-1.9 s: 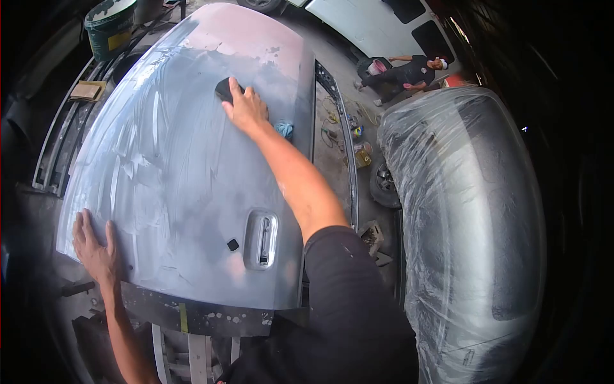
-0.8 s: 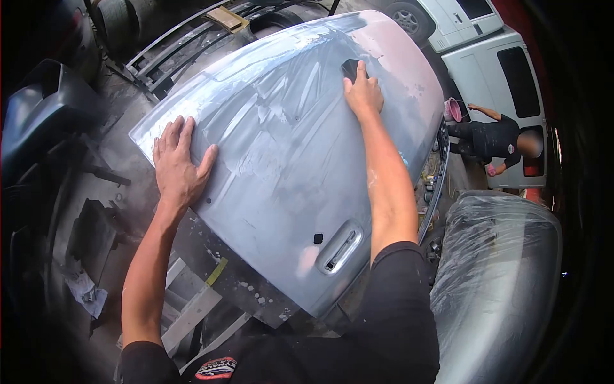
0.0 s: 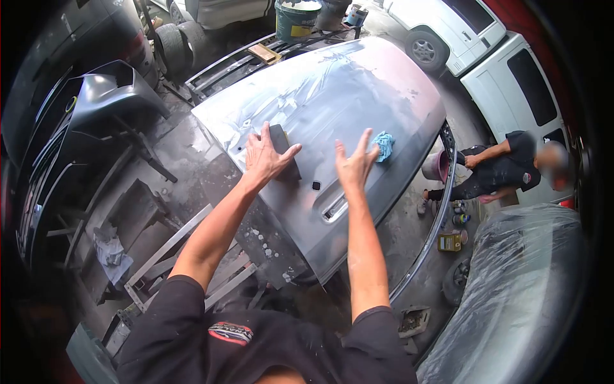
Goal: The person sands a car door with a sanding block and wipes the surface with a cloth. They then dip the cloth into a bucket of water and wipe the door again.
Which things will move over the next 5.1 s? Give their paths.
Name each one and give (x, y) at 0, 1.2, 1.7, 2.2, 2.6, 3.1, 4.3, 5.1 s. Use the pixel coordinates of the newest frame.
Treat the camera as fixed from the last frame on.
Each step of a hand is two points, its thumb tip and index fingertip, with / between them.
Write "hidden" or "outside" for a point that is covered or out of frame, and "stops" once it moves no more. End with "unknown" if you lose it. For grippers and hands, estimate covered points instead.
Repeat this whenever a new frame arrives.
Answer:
black sanding block: (279, 142) (303, 96) (320, 75) (331, 64) (333, 55) (334, 59) (343, 77) (344, 72)
left hand: (297, 149)/(265, 124) (304, 103)/(319, 88) (324, 81)/(333, 70) (335, 68)/(342, 60) (337, 57)/(341, 47) (336, 61)/(343, 52) (345, 81)/(354, 72) (344, 75)/(353, 66)
right hand: (338, 143)/(372, 129) (364, 139)/(380, 128) stops

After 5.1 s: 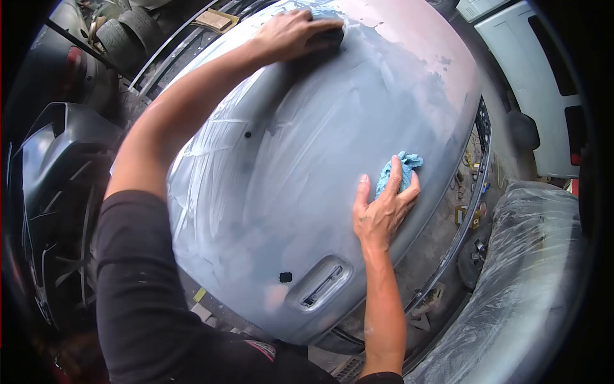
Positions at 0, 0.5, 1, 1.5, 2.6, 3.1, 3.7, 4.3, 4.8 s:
black sanding block: (323, 37) (310, 41) (300, 39) (284, 60) (350, 64) (356, 62) (339, 20) (331, 5) (267, 45)
left hand: (324, 43)/(340, 23) (314, 44)/(324, 24) (301, 43)/(319, 22) (287, 70)/(307, 45) (353, 77)/(373, 55) (361, 77)/(378, 55) (345, 27)/(351, 7) (331, 13)/outside (274, 52)/(288, 27)

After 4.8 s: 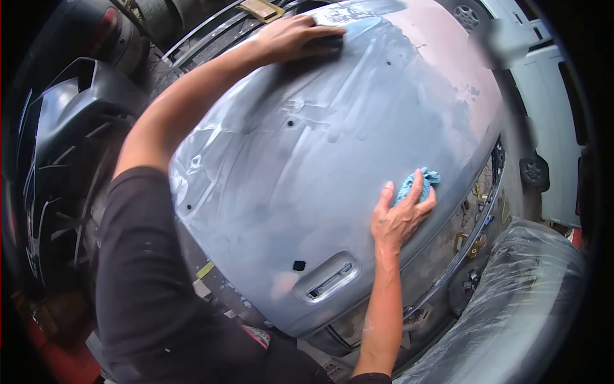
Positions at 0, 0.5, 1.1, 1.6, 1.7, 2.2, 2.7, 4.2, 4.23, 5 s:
black sanding block: (322, 44) (186, 192) (322, 215) (300, 242) (301, 263) (348, 291) (355, 305) (387, 156) (364, 175) (331, 76)
blue cloth: (417, 186) (417, 186) (417, 186) (417, 186) (417, 186) (417, 186) (417, 186) (222, 121) stops
left hand: (327, 53)/(344, 33) (190, 202)/(203, 187) (316, 243)/(307, 198) (232, 159)/(201, 117) (207, 153)/(176, 121) (315, 308)/(318, 266) (241, 119)/(219, 95) (223, 140)/(226, 112) stops
right hand: (391, 186)/(421, 170) (392, 187)/(420, 171) (344, 227)/(358, 203) (293, 256)/(319, 220) (296, 277)/(318, 243) (331, 290)/(369, 281) (343, 300)/(373, 296) (377, 173)/(402, 144) (359, 191)/(382, 159) (328, 98)/(338, 60)

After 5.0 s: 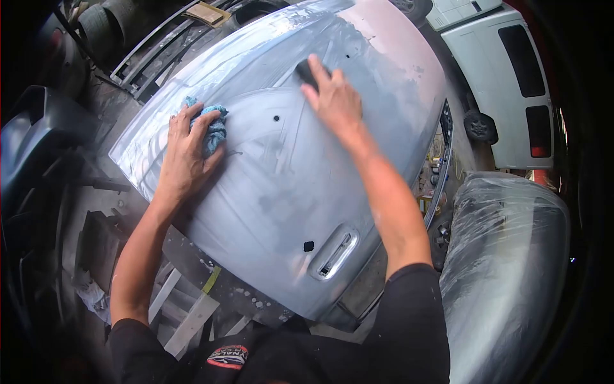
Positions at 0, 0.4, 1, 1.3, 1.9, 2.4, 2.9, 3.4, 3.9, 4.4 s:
black sanding block: (308, 73) (297, 133) (291, 68) (277, 79) (266, 89) (340, 122) (380, 188) (390, 215) (398, 212) (405, 191)
blue cloth: (208, 127) (205, 126) (205, 124) (200, 122) (198, 122) (201, 121) (207, 123) (208, 126) (204, 125) (251, 171)
left hand: (218, 147)/(216, 114) (216, 145)/(214, 113) (215, 144)/(211, 108) (208, 140)/(204, 106) (206, 137)/(203, 104) (210, 137)/(206, 103) (210, 135)/(209, 105) (212, 135)/(210, 108) (212, 133)/(208, 106) (262, 180)/(254, 155)
right hand: (306, 93)/(314, 58) (295, 145)/(301, 106) (291, 86)/(298, 52) (275, 101)/(282, 64) (273, 90)/(280, 56) (339, 128)/(352, 94) (372, 194)/(395, 170) (378, 223)/(404, 206) (388, 217)/(412, 205) (396, 199)/(417, 186)

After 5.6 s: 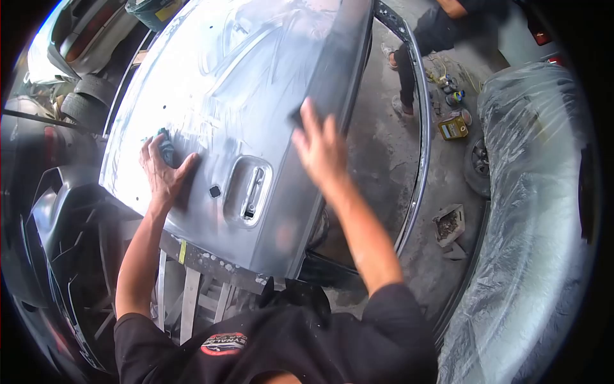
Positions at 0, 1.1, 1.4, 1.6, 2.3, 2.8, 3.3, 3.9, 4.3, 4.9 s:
black sanding block: (299, 118) (316, 116) (278, 257) (334, 283) (325, 322) (307, 286) hidden hidden hidden hidden
blue cloth: (164, 149) (163, 151) (165, 153) (169, 190) (194, 282) (224, 312) (269, 316) (283, 302) (294, 258) (305, 254)
left hand: (193, 157)/(160, 136) (194, 157)/(161, 138) (179, 153)/(159, 139) (183, 194)/(169, 181) (196, 285)/(196, 270) (220, 315)/(215, 298) (259, 318)/(261, 310) (280, 314)/(271, 301) (275, 283)/(273, 278) (305, 249)/(299, 246)
right hand: (295, 136)/(306, 104) (309, 129)/(330, 100) (274, 267)/(288, 243) (328, 289)/(356, 272) (331, 316)/(322, 311) (310, 277)/(304, 282) (280, 314)/(280, 307) (291, 297)/(292, 295) (300, 253)/(300, 253) (305, 238)/(303, 235)

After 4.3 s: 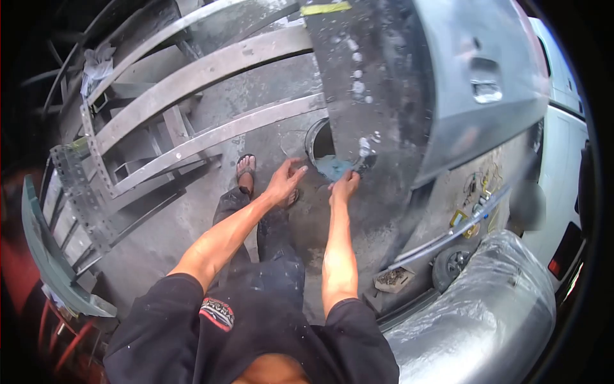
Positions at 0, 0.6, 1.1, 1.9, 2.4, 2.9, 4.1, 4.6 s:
blue cloth: (334, 168) (322, 177) (315, 182) (331, 175) (516, 255) (494, 57) outside (411, 67)
left hand: (305, 171)/(299, 164) (328, 172)/(322, 164) (306, 189)/(305, 186) (334, 167)/(337, 179) (556, 227)/(548, 202) (494, 102)/(493, 65) outside (423, 71)/(402, 53)
right hand: (348, 170)/(345, 170) (323, 165)/(322, 161) (308, 188)/(311, 184) (324, 192)/(324, 190) (481, 357)/(499, 325) (478, 116)/(488, 118) (478, 117)/(493, 118) (481, 119)/(486, 112)

